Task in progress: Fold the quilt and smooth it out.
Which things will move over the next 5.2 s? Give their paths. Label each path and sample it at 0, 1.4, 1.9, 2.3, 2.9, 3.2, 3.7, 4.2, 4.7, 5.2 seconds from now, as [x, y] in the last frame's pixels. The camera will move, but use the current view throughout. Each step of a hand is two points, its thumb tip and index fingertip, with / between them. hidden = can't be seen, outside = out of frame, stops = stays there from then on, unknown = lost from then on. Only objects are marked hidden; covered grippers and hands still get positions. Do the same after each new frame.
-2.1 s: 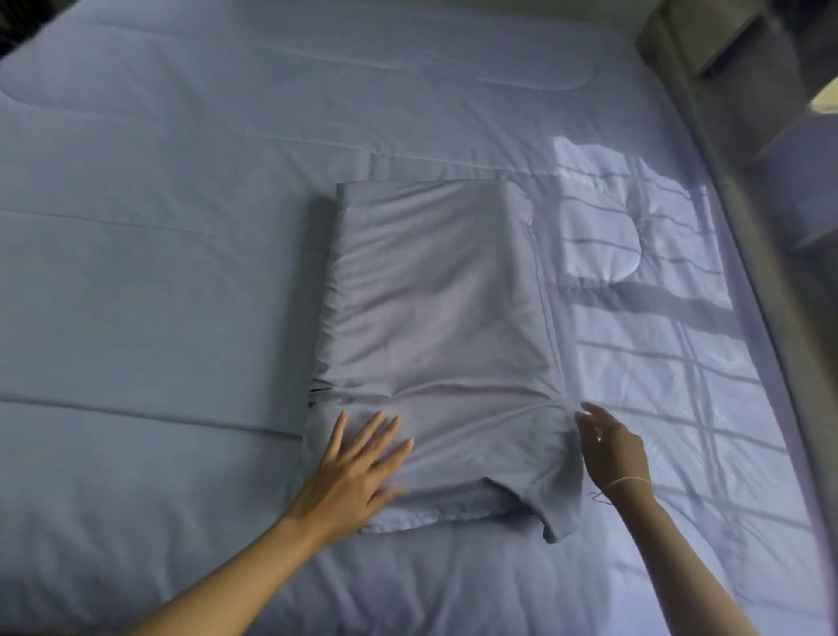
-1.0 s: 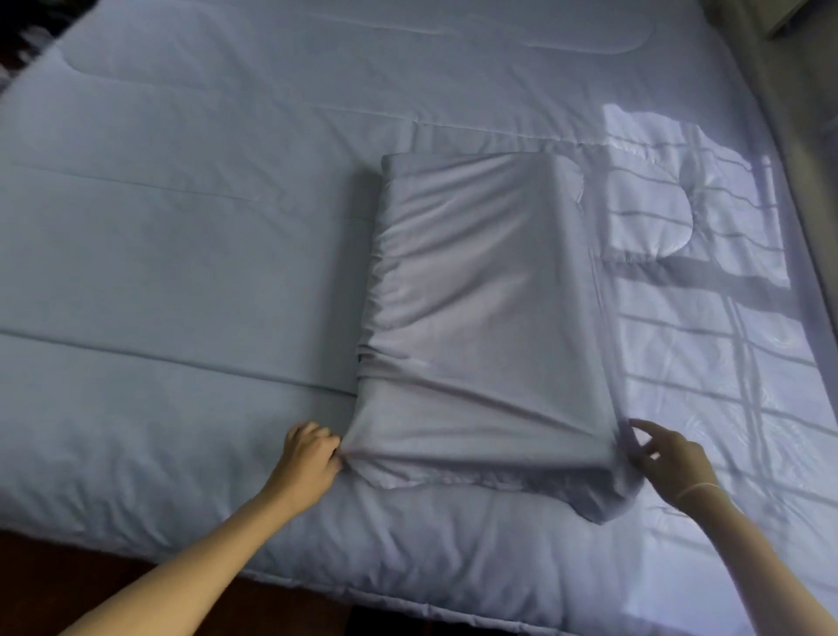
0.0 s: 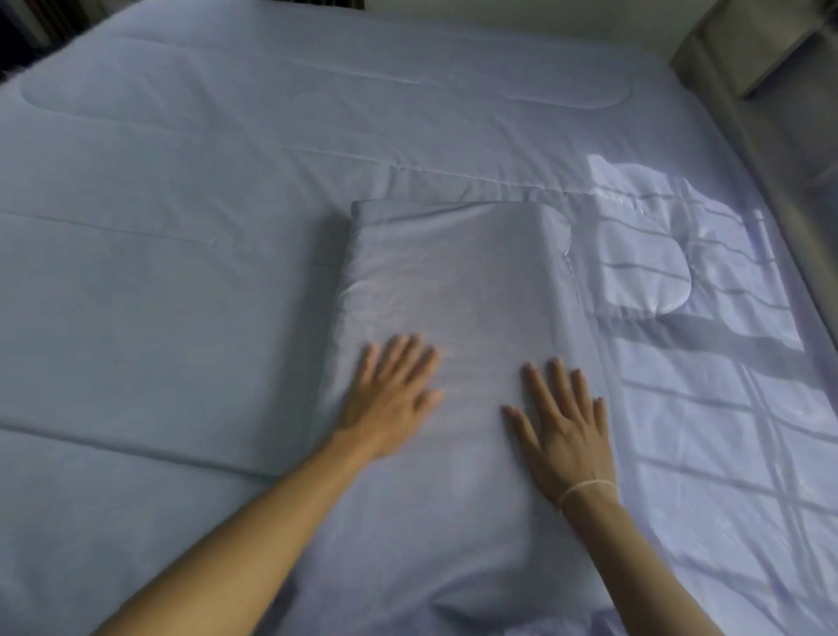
left hand: [436, 392]/[431, 357] [404, 264]/[391, 233] [389, 248]/[380, 221] [358, 291]/[337, 278] [350, 609]/[298, 524] [260, 635]/[278, 610] outside outside [376, 459]/[357, 407] [356, 364]/[324, 360]
right hand: [511, 411]/[528, 367] [480, 251]/[489, 229] [479, 248]/[492, 226] [529, 306]/[554, 279] [550, 550]/[596, 474] [644, 625]/[604, 518] outside/[676, 592] outside [504, 450]/[526, 395] [552, 385]/[598, 377]

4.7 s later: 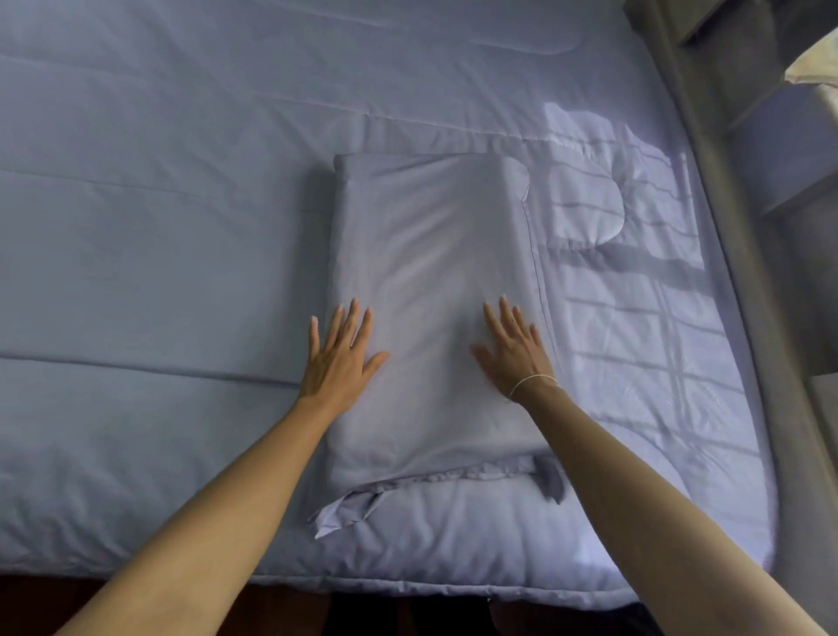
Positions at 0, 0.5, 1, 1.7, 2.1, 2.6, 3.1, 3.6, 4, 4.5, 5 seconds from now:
lavender pillow: [436, 315] [436, 315] [437, 315] [463, 372] [468, 370] [468, 370] [469, 379] [673, 401] outside outside outside
left hand: [382, 356]/[361, 322] [357, 289]/[328, 290] [351, 286]/[341, 301] [398, 359]/[345, 353] [392, 337]/[342, 318] [398, 343]/[340, 330] [412, 341]/[367, 341] [614, 362]/[546, 348] [809, 397]/[720, 383] [837, 439]/[791, 395] [807, 448]/[778, 384]
right hand: [476, 343]/[491, 304] [511, 296]/[545, 290] [519, 291]/[522, 294] [549, 391]/[576, 369] [562, 361]/[595, 340] [529, 342]/[567, 339] [533, 347]/[547, 339] [791, 367]/[808, 353] outside outside outside

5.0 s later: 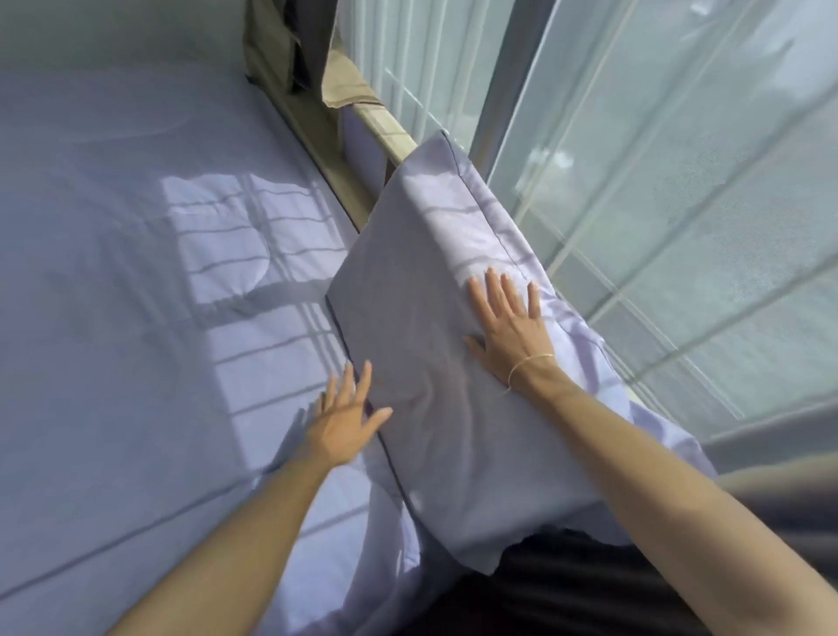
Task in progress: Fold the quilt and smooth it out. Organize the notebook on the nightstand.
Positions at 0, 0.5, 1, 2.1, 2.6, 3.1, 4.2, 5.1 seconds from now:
left hand: [393, 408]/[365, 363] [369, 397]/[342, 340] [508, 540]/[480, 500] [477, 256]/[466, 232] [462, 258]/[457, 231] [489, 310]/[481, 274] outside outside
right hand: [472, 338]/[476, 279] [528, 445]/[534, 365] [646, 496]/[608, 424] [515, 376]/[539, 331] [501, 406]/[547, 336] [520, 406]/[570, 350] outside outside

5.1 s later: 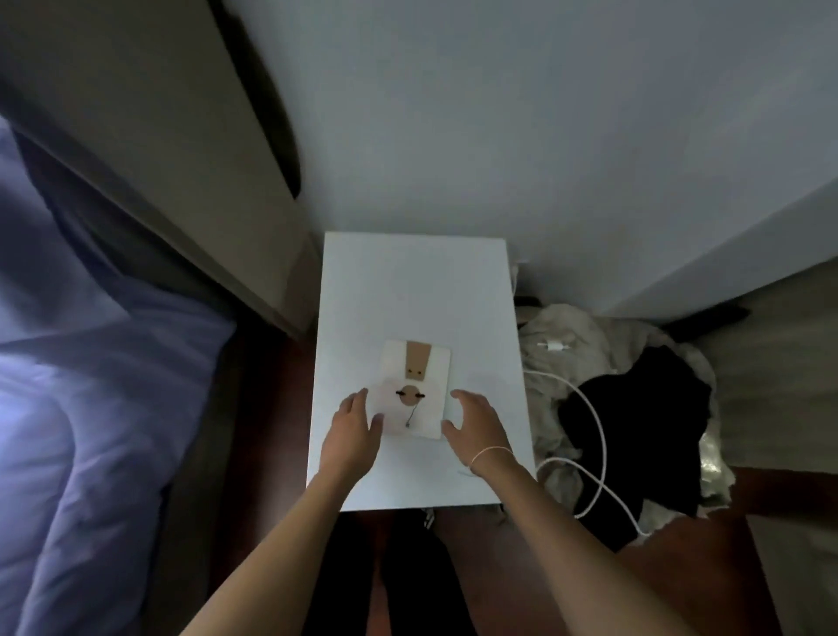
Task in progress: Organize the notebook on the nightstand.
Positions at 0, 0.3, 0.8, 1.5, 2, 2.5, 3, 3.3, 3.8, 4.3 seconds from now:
small white picture frame: [412, 389] [412, 389] [406, 380] [386, 345] [404, 342] [416, 331] [414, 327] [417, 326] [412, 321] [425, 323]
left hand: [379, 410]/[361, 385] [397, 404]/[376, 378] [391, 376]/[380, 355] [367, 323]/[360, 281] [402, 309]/[388, 261] [430, 316]/[413, 273] [426, 317]/[415, 278] [434, 315]/[421, 279] [429, 318]/[418, 281] [439, 298]/[439, 287]
right hand: [444, 418]/[453, 389] [421, 417]/[439, 383] [424, 388]/[425, 378] [404, 376]/[396, 360] [411, 340]/[404, 317] [411, 344]/[405, 334] [413, 355]/[414, 340] [419, 357]/[417, 337] [421, 353]/[412, 334] [426, 352]/[421, 321]

